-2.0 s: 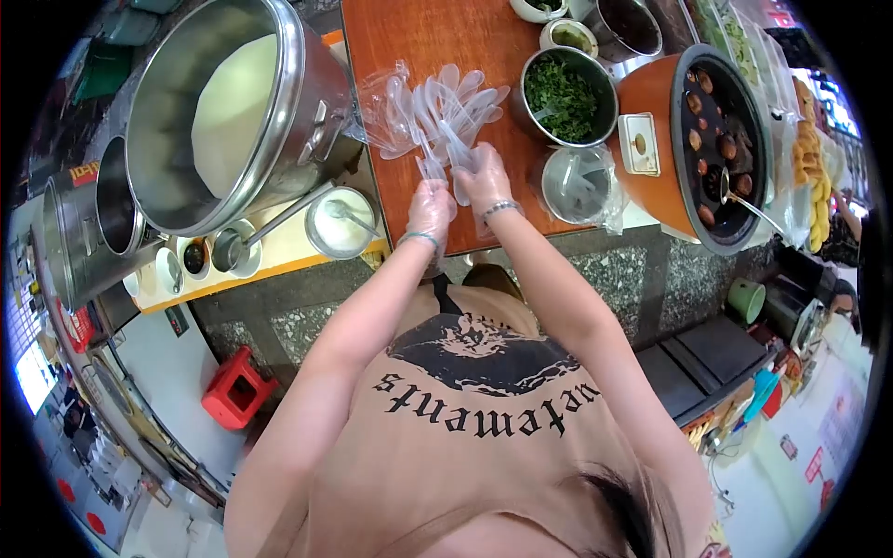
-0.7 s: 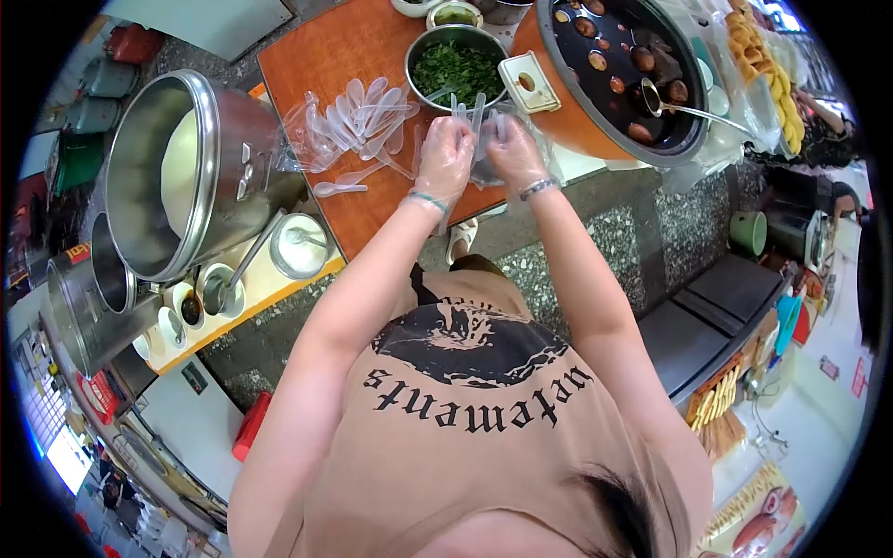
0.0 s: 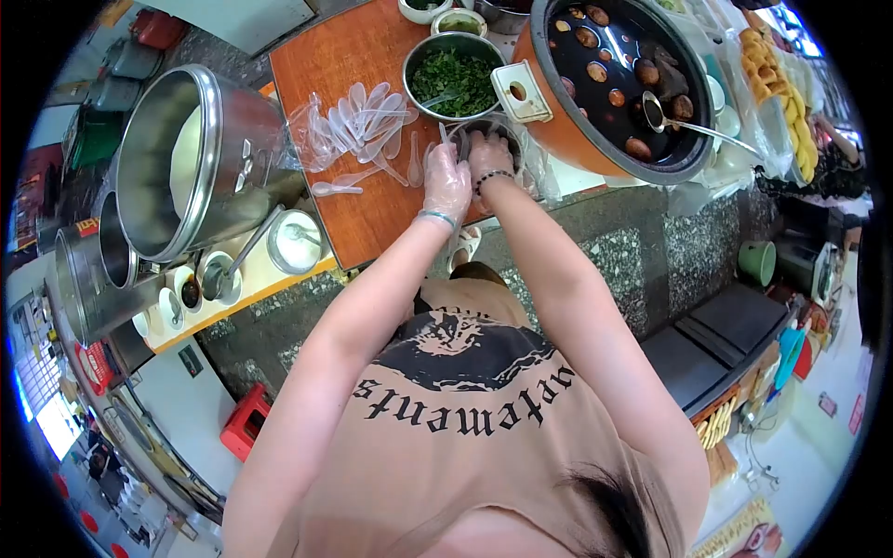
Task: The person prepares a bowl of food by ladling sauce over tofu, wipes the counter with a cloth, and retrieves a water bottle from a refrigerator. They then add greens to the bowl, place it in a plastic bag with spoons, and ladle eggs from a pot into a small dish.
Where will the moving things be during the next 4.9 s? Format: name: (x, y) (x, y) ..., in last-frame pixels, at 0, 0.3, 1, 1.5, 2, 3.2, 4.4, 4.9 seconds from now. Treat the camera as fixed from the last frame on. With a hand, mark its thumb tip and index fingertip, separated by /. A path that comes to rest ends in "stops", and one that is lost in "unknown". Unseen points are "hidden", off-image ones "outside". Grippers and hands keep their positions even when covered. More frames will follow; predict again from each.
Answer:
bunch of clear plastic spoons: (458, 142) (456, 143) (482, 140) hidden hidden hidden hidden hidden
clear plastic liner bag: (513, 156) (513, 156) (503, 159) (496, 160) (509, 152) (497, 166) (491, 156) (495, 154)
left hand: (459, 163)/(452, 149) (462, 166)/(451, 149) (476, 150)/(475, 131) (477, 143)/(466, 132) (420, 206)/(413, 178) (489, 163)/(484, 159) (476, 145)/(480, 131) (491, 149)/(492, 139)
right hand: (473, 155)/(478, 140) (463, 155)/(478, 141) (482, 144)/(481, 134) (503, 147)/(495, 127) (536, 165)/(539, 158) (493, 157)/(492, 153) (481, 140)/(491, 136) (498, 145)/(505, 128)

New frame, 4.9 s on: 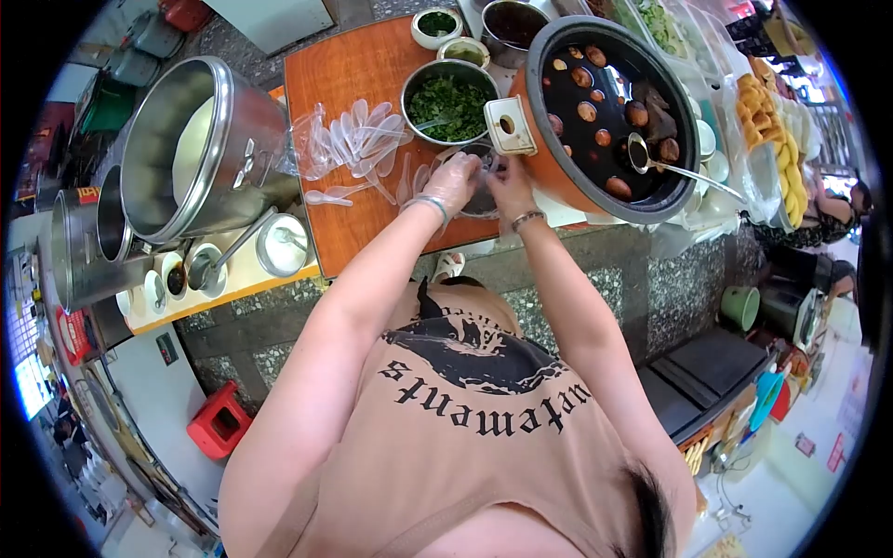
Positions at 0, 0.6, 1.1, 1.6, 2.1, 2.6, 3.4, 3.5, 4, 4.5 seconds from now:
clear plastic spoon wrapper: (307, 144) (307, 144) (306, 138) (346, 199) (365, 217) stops
left hand: (476, 177)/(478, 168) (474, 175)/(466, 163) (326, 148)/(310, 148) (319, 219)/(319, 198) (317, 160)/(317, 141) (339, 148)/(346, 135) (360, 166)/(354, 126) (410, 186)/(403, 146) (556, 234)/(561, 201) (570, 225)/(581, 195)
right hand: (484, 174)/(492, 159) (486, 175)/(495, 170) (367, 192)/(370, 181) (323, 184)/(322, 179) (346, 177)/(363, 160) (366, 176)/(384, 154) (707, 227)/(709, 219) (709, 194)/(711, 190) (691, 176)/(689, 177) (719, 208)/(716, 196)

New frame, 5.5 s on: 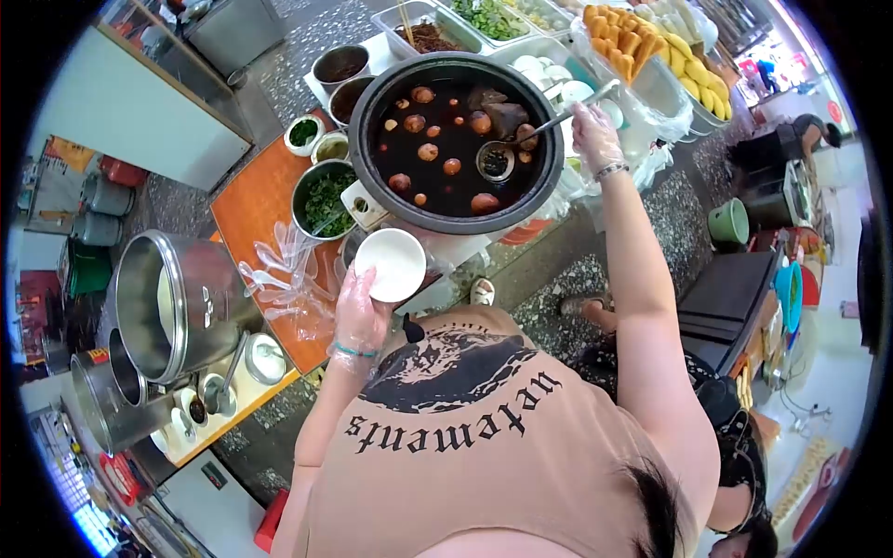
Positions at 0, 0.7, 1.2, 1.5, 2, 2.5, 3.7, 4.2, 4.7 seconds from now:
metal slotted ladle: (541, 128) (483, 168) (472, 166) (504, 158) (519, 154) (550, 138) (516, 172) (504, 197) (512, 187)
small white dish: (389, 265) (402, 257) (408, 255) (399, 255) (394, 213) (433, 185) (458, 167) (435, 159) (414, 154)
brown braised egg: hidden hidden (445, 171) (451, 180) (464, 166) (494, 134) (459, 157) (432, 147) (404, 141)
left hand: (371, 269)/(373, 248) (369, 258)/(391, 241) (372, 257)/(394, 240) (363, 255)/(384, 242) (370, 224)/(376, 207) (415, 195)/(415, 177) (442, 180)/(436, 155) (420, 177)/(416, 147) (397, 172)/(394, 144)
right hand: (576, 105)/(573, 117) (505, 193)/(495, 180) (492, 198)/(485, 184) (543, 139)/(529, 142) (572, 137)/(557, 141) (611, 132)/(595, 135) (588, 199)/(574, 192) (544, 223)/(537, 216) (569, 185)/(555, 186)

